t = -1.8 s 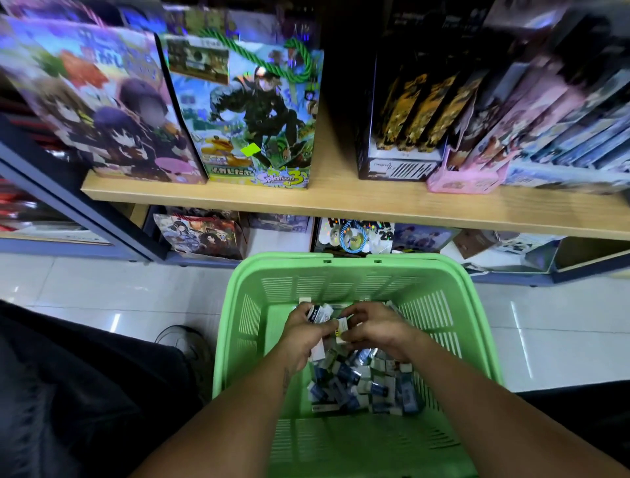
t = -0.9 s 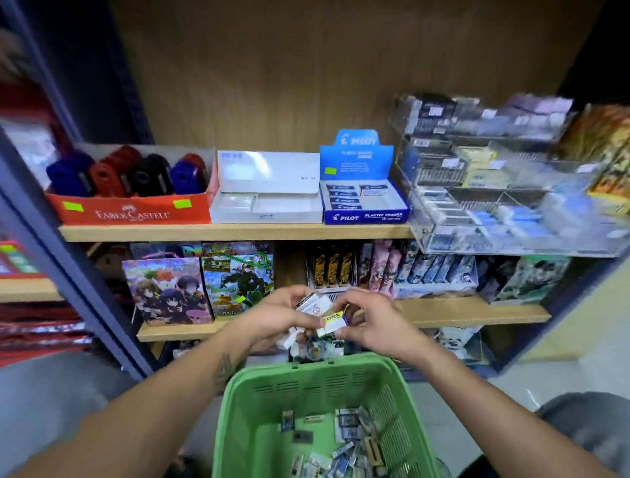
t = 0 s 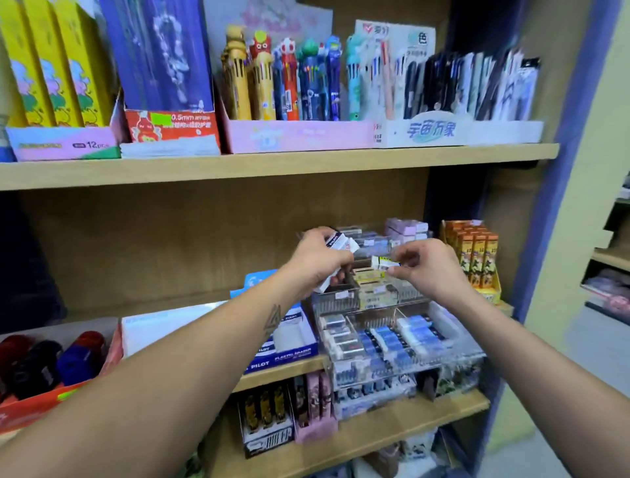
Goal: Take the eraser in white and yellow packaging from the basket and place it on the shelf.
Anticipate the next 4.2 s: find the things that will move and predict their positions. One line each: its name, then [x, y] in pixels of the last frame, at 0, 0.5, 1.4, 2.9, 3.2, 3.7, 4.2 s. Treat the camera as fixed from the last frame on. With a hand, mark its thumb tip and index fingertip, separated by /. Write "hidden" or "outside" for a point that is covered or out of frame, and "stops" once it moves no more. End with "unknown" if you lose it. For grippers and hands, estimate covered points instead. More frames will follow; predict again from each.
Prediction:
white and yellow eraser: [385, 263] [409, 273] hidden hidden hidden hidden hidden
Pilot eraser in dark blue and white sleeve: [338, 241] [359, 243] [360, 247] [355, 244] [378, 238] [364, 234] [282, 311]
plain white eraser: [326, 282] [351, 283] [352, 282] [348, 282] [344, 276] [329, 251] [225, 335]
plain white eraser: [351, 245] [372, 244] [380, 264] hidden [364, 257] [344, 231] [242, 314]
left hand: [348, 263]/[345, 245] [367, 260]/[357, 241] [367, 267]/[368, 249] [377, 256]/[371, 235] [370, 256]/[364, 236] [342, 228]/[337, 216] [255, 299]/[257, 300]
right hand: [388, 270]/[396, 262] [416, 275]/[416, 268] [394, 265]/[380, 246] [359, 239]/[362, 234] [387, 246]/[383, 232] [370, 243]/[373, 236] [298, 298]/[291, 294]

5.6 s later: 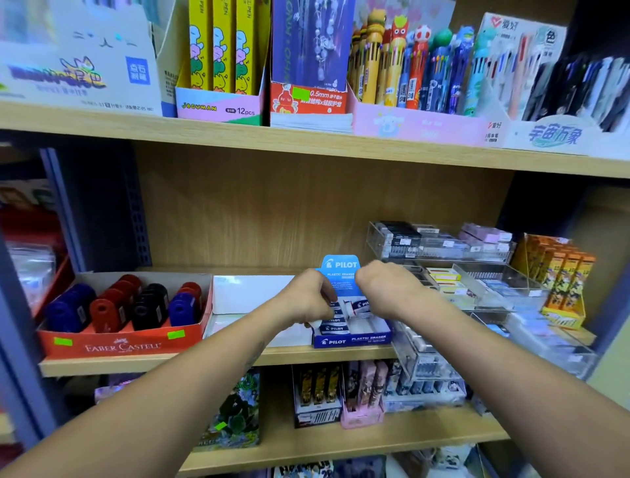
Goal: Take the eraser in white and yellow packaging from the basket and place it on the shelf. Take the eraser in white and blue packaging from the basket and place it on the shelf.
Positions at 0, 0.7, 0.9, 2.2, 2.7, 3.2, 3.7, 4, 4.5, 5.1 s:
plain white eraser: hidden [316, 305] [304, 305] [235, 271] [244, 286] [251, 296] [263, 312] [258, 321] [260, 318] [258, 326]
left hand: [328, 315]/[335, 304] [325, 285]/[324, 296] [323, 285]/[315, 285] [237, 278]/[238, 272] [239, 281]/[236, 276] [238, 290]/[234, 278] [228, 296]/[236, 302] [213, 314]/[221, 320] [226, 311]/[234, 315] outside
right hand: [377, 291]/[365, 285] [358, 305]/[347, 299] [318, 308]/[315, 291] [264, 321]/[277, 308] [266, 315]/[274, 311] [286, 307]/[275, 300] [277, 320]/[274, 307] [274, 319]/[270, 316] [272, 310]/[268, 311] outside

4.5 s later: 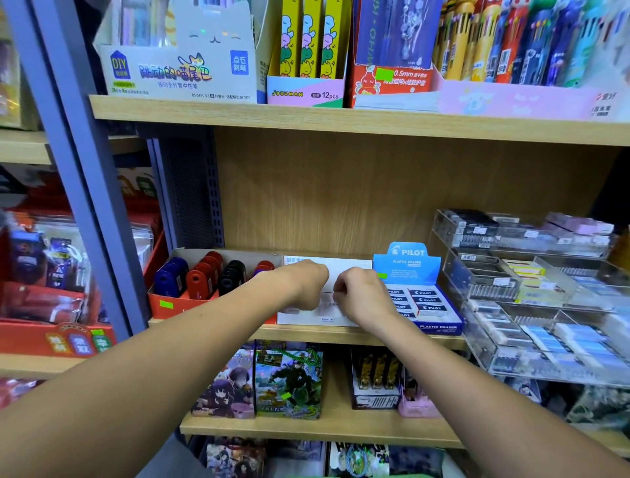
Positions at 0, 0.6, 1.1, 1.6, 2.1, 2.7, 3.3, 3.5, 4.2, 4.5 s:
plain white eraser: hidden hidden hidden hidden hidden outside outside outside outside [403, 419]
Pilot eraser in dark blue and white sleeve: hidden hidden hidden hidden hidden hidden outside outside outside [399, 473]
left hand: [299, 289]/[306, 294] [359, 470]/outside outside outside outside outside outside outside outside [401, 453]/[400, 435]
right hand: [339, 293]/[334, 294] outside outside outside outside outside outside outside outside/[389, 476] [397, 436]/[395, 399]

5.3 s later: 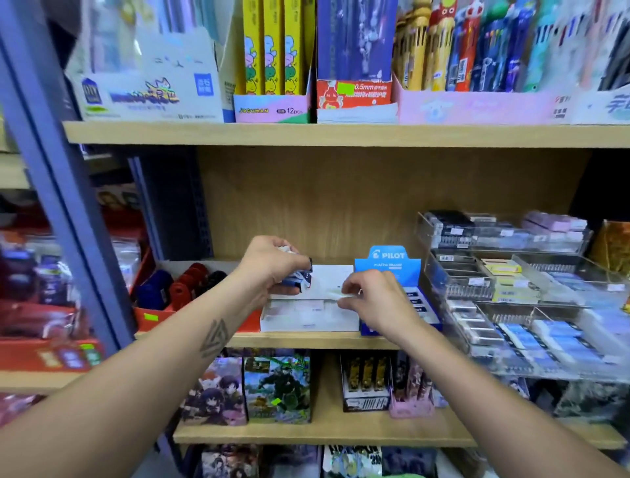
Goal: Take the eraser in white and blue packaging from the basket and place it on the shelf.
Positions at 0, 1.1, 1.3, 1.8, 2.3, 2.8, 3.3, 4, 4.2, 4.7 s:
light blue and white eraser with black end: hidden [331, 271] [369, 270] [392, 285] [497, 283] [535, 320] [588, 318] hidden hidden hidden
Pilot eraser in dark blue and white sleeve: [298, 280] [332, 288] [335, 294] [356, 289] [441, 275] [505, 304] [532, 303] [534, 305] [499, 296] [409, 265]
left hand: [309, 264]/[301, 255] [338, 263]/[324, 269] [340, 285]/[326, 275] [353, 293]/[344, 278] [436, 282]/[429, 265] [502, 307]/[491, 289] [528, 307]/[519, 290] [533, 304]/[516, 292] [495, 286]/[484, 282] [410, 287]/[403, 274]
right hand: [337, 302]/[341, 291] [340, 282]/[337, 263] [377, 280]/[373, 266] [410, 289]/[403, 272] [514, 294]/[510, 278] [557, 326]/[552, 317] outside/[607, 320] [542, 315]/[519, 290] [500, 310]/[489, 287] [398, 271]/[405, 248]

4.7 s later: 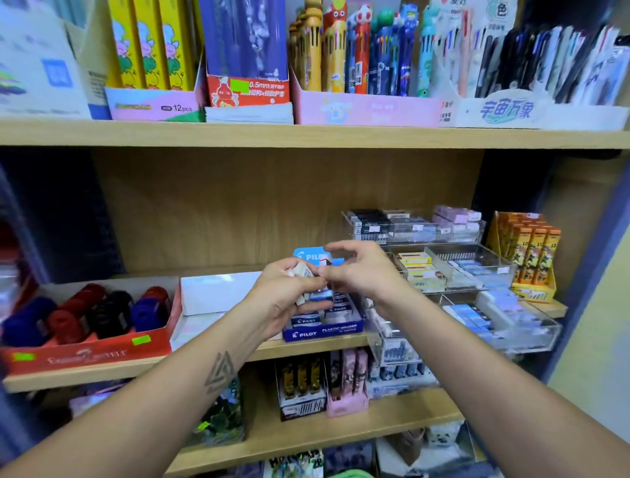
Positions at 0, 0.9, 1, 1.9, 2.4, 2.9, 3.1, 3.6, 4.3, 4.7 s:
Pilot eraser in dark blue and white sleeve: [328, 266] hidden hidden hidden hidden hidden hidden hidden hidden [334, 290]
light blue and white eraser with black end: hidden [295, 308] [299, 303] [425, 313] [417, 315] hidden hidden hidden hidden hidden
small blue and white eraser with black end: hidden hidden hidden hidden [381, 293] [389, 281] [423, 288] [425, 324] hidden hidden
white and black eraser with barcode: hidden hidden hidden [395, 291] [393, 299] [389, 301] [374, 295] [391, 297] [396, 292] [414, 240]
white and yellow eraser: hidden hidden hidden [380, 284] [366, 303] [360, 301] [349, 306] [366, 295] [366, 286] [381, 229]
left hand: [327, 288]/[320, 276] [295, 308]/[289, 287] [296, 304]/[288, 285] [403, 301]/[395, 290] [392, 311]/[389, 297] [380, 304]/[380, 295] [367, 295]/[376, 292] [384, 302]/[386, 293] [389, 306]/[385, 285] [401, 245]/[392, 235]
right hand: [316, 273]/[324, 249] [338, 306]/[323, 305] [327, 305]/[312, 293] [432, 318]/[429, 308] [422, 306]/[410, 306] [396, 272]/[395, 267] [419, 283]/[415, 280] [424, 331]/[422, 318] [417, 290]/[409, 291] [427, 239]/[433, 240]

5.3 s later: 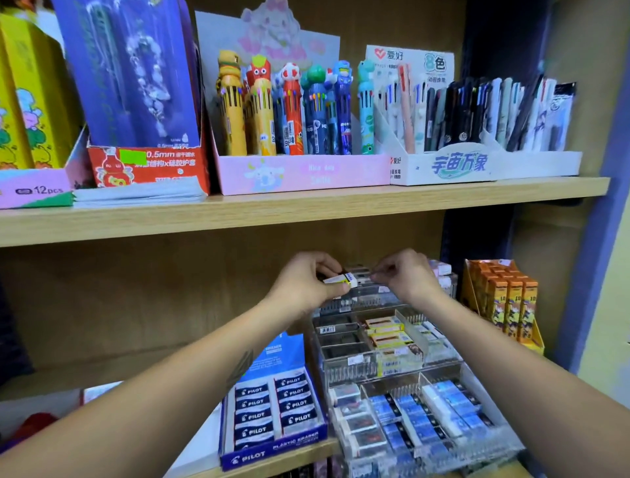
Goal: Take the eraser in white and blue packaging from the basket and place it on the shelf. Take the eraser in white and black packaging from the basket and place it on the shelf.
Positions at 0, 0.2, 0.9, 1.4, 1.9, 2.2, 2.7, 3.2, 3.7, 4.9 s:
white and yellow eraser: [341, 280] [345, 285] [431, 294] [424, 319] hidden hidden hidden hidden hidden hidden
left hand: [347, 289]/[340, 274] [354, 295]/[346, 274] [431, 307]/[425, 294] [396, 330]/[390, 334] [398, 331]/[389, 341] [397, 331]/[388, 337] [332, 354]/[343, 348] outside outside outside
right hand: [371, 275]/[373, 273] [380, 272]/[373, 266] [432, 300]/[433, 290] [436, 318]/[418, 313] [444, 326]/[434, 323] [434, 327]/[428, 328] [366, 346]/[344, 346] outside outside outside

